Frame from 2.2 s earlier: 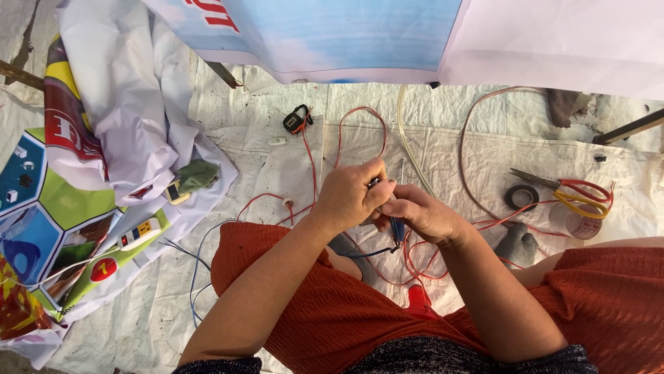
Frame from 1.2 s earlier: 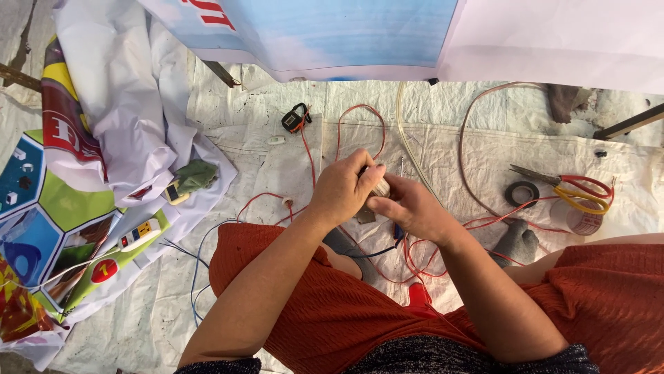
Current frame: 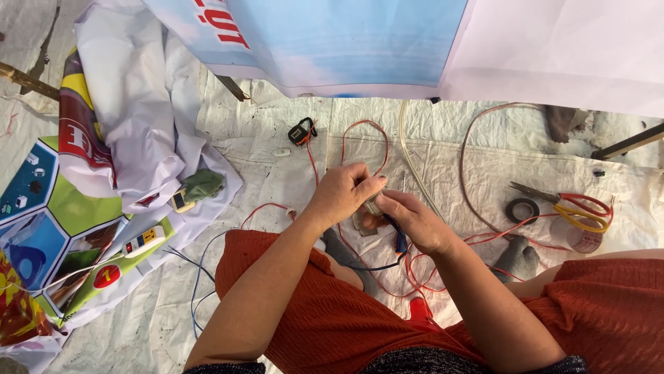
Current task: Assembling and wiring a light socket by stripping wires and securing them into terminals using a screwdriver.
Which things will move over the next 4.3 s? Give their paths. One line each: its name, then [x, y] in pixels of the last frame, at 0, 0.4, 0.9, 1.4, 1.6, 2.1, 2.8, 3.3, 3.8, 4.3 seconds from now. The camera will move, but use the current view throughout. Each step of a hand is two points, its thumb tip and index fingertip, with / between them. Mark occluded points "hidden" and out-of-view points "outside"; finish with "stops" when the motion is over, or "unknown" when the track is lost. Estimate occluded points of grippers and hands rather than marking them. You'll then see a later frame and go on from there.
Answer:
light socket with blue wires: [373, 203] [376, 202] [382, 189] [401, 170] [392, 164] [392, 187] stops
white socket ring: hidden hidden [382, 187] [402, 168] [393, 161] [399, 185] stops
left hand: [383, 181]/[366, 193] [382, 184]/[364, 191] [379, 198]/[386, 178] [397, 187]/[395, 163] [392, 182]/[395, 167] [398, 206]/[384, 178] [386, 189]/[382, 192] [388, 198]/[380, 189] [390, 203]/[381, 193] [390, 205]/[380, 194]
right hand: [378, 200]/[364, 210] [360, 213]/[384, 202] [371, 209]/[373, 194] [390, 186]/[386, 163] [402, 178]/[396, 147] [402, 187]/[400, 167] [406, 198]/[397, 176] [401, 201]/[397, 176] stops

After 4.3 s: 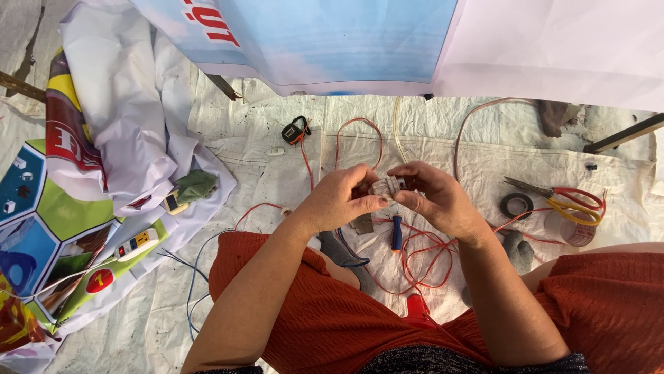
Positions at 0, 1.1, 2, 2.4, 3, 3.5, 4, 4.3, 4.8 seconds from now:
light socket with blue wires: [386, 187] [386, 188] [385, 190] [383, 190] [383, 187] [387, 190] [377, 190] [375, 188] [368, 189]
white socket ring: [392, 186] [392, 187] [391, 190] [389, 191] [389, 186] [387, 190] [377, 190] [376, 187] [368, 189]
left hand: [386, 202]/[376, 191] [382, 200]/[374, 191] [381, 199]/[374, 193] [382, 201]/[374, 192] [379, 203]/[377, 187] [381, 206]/[396, 171] [373, 207]/[386, 180] [371, 204]/[381, 176] [368, 200]/[382, 181]
right hand: [396, 200]/[393, 175] [396, 205]/[394, 163] [395, 204]/[391, 175] [394, 204]/[389, 177] [386, 201]/[390, 174] [373, 205]/[406, 168] [363, 212]/[394, 172] [366, 205]/[391, 174] [374, 203]/[373, 185]

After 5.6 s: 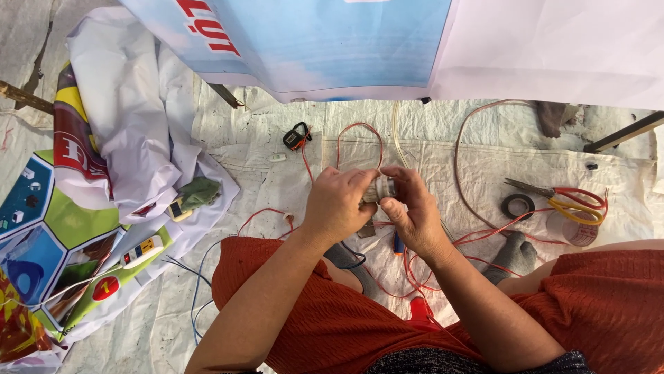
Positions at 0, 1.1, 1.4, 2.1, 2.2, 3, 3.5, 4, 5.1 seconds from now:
light socket with blue wires: [377, 189] [371, 187] [375, 187] [376, 201] [376, 202] [371, 187] [378, 186] [396, 196] [400, 200]
white socket ring: [383, 188] [404, 176] [401, 189] [405, 201] [405, 202] hidden hidden hidden hidden
left hand: [377, 200]/[375, 173] [373, 204]/[369, 186] [373, 203]/[364, 182] [378, 215]/[364, 194] [377, 216]/[365, 197] [375, 202]/[365, 185] [376, 201]/[368, 180] [399, 201]/[385, 187] [411, 228]/[395, 187]
right hand: [385, 198]/[387, 168] [404, 189]/[403, 158] [386, 195]/[385, 172] [379, 212]/[382, 189] [380, 213]/[381, 191] [398, 191]/[403, 182] [414, 168]/[404, 174] [397, 175]/[401, 177] [413, 178]/[407, 184]

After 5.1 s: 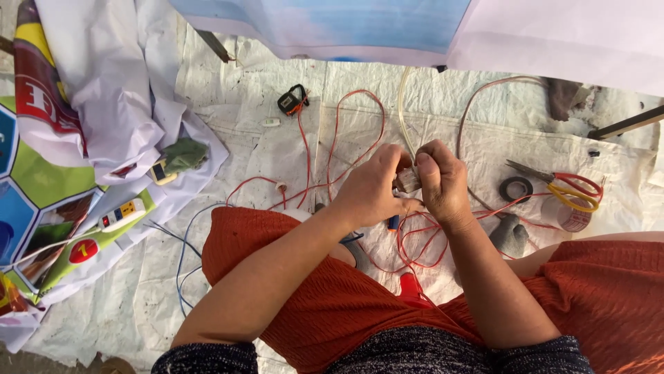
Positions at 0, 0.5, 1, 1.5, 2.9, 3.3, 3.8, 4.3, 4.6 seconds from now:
light socket with blue wires: [408, 180] [401, 185] [405, 179] [402, 172] [418, 153] [401, 139] [416, 151] [398, 160] [404, 170]
white socket ring: hidden hidden hidden hidden hidden hidden [407, 186] [421, 159] [409, 169]
left hand: [418, 210]/[403, 166] [401, 181]/[404, 185] [407, 192]/[405, 174] [416, 201]/[398, 156] [390, 185]/[393, 173] [395, 170]/[391, 159] [397, 168]/[397, 156] [398, 175]/[391, 168] [401, 183]/[396, 174]
right hand: [423, 156]/[415, 163] [416, 161]/[407, 166] [417, 158]/[412, 165] [414, 157]/[409, 150] [432, 149]/[423, 146] [413, 212]/[408, 195] [400, 187]/[410, 182] [425, 175]/[422, 143] [415, 187]/[409, 157]

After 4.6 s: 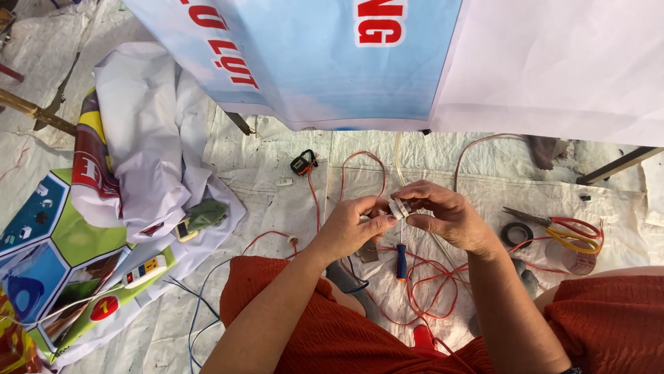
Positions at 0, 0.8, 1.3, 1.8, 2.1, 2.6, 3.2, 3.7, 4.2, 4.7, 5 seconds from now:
light socket with blue wires: [396, 209] [399, 217] [399, 221] [403, 217] [400, 226] [401, 217] [404, 221] [400, 216] [393, 216] stops
white socket ring: [400, 208] [403, 215] [403, 220] [402, 217] [405, 225] [402, 217] [405, 221] [401, 216] stops
left hand: [394, 220]/[391, 213] [400, 230]/[393, 214] [401, 235]/[393, 218] [400, 230]/[393, 215] [401, 238]/[392, 222] [399, 231]/[388, 214] [400, 232]/[395, 220] [395, 229]/[385, 211] [387, 229]/[375, 213] stops
right hand: [407, 223]/[400, 198] [408, 224]/[401, 206] [406, 227]/[406, 222] [407, 235]/[402, 207] [409, 232]/[406, 224] [410, 237]/[400, 202] [404, 235]/[400, 207] [405, 233]/[399, 205] [403, 213]/[393, 203] [398, 229]/[392, 203] [399, 233]/[396, 206]

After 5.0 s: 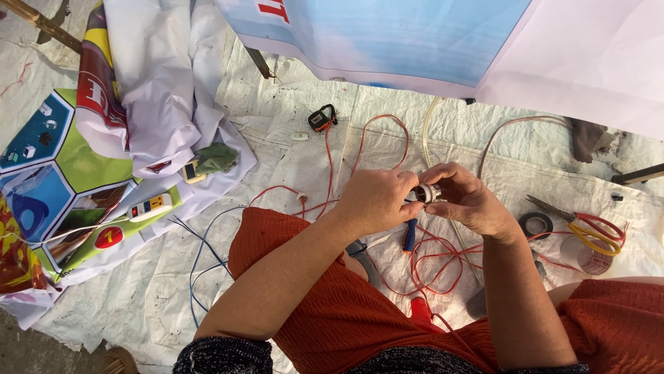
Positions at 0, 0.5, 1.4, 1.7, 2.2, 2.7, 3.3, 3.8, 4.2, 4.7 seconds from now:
light socket with blue wires: [426, 193] [424, 189] [442, 174] [454, 175] [456, 175] [458, 178] [454, 180] [431, 180] [430, 180] [427, 184]
white socket ring: [427, 193] [426, 189] [444, 173] [455, 174] [455, 174] [459, 178] [454, 181] [437, 179] [435, 179] [432, 184]
left hand: [416, 204]/[408, 185] [412, 201]/[405, 184] [410, 207]/[411, 168] [409, 218]/[428, 174] [414, 206]/[419, 175] [407, 203]/[421, 175] [407, 201]/[425, 175] [426, 197]/[431, 169] [426, 191]/[421, 167] [422, 190]/[419, 179]
right hand: [428, 209]/[429, 181] [434, 195]/[419, 176] [460, 168]/[439, 163] [471, 167]/[447, 163] [472, 167]/[449, 164] [479, 173]/[455, 166] [475, 178]/[451, 167] [456, 178]/[441, 165] [448, 179]/[444, 164] [439, 195]/[442, 174]

